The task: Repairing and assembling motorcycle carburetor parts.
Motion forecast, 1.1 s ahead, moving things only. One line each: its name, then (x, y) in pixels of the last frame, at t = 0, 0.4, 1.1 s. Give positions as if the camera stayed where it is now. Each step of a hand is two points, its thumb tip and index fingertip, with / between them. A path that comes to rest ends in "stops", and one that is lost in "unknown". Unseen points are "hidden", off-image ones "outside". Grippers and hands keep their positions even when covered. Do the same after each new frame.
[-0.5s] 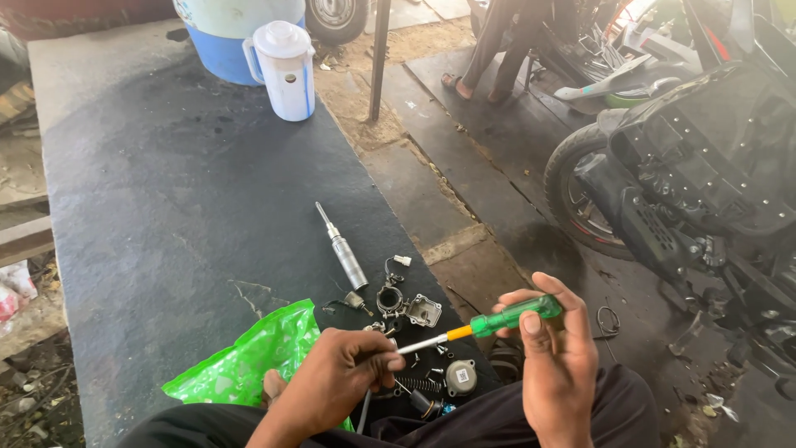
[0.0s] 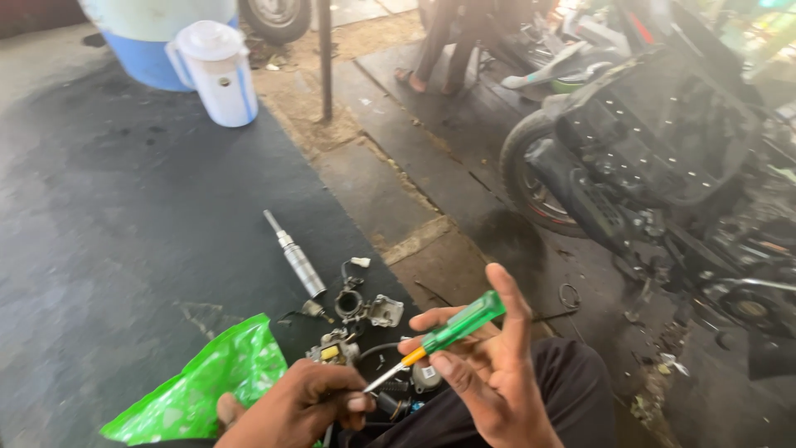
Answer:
green-handled screwdriver: (438, 341) (407, 338) (390, 338)
left hand: (362, 401)/(365, 404) (289, 372)/(277, 341) (335, 381)/(302, 349)
right hand: (445, 351)/(497, 264) (408, 353)/(444, 296) (390, 350)/(422, 306)

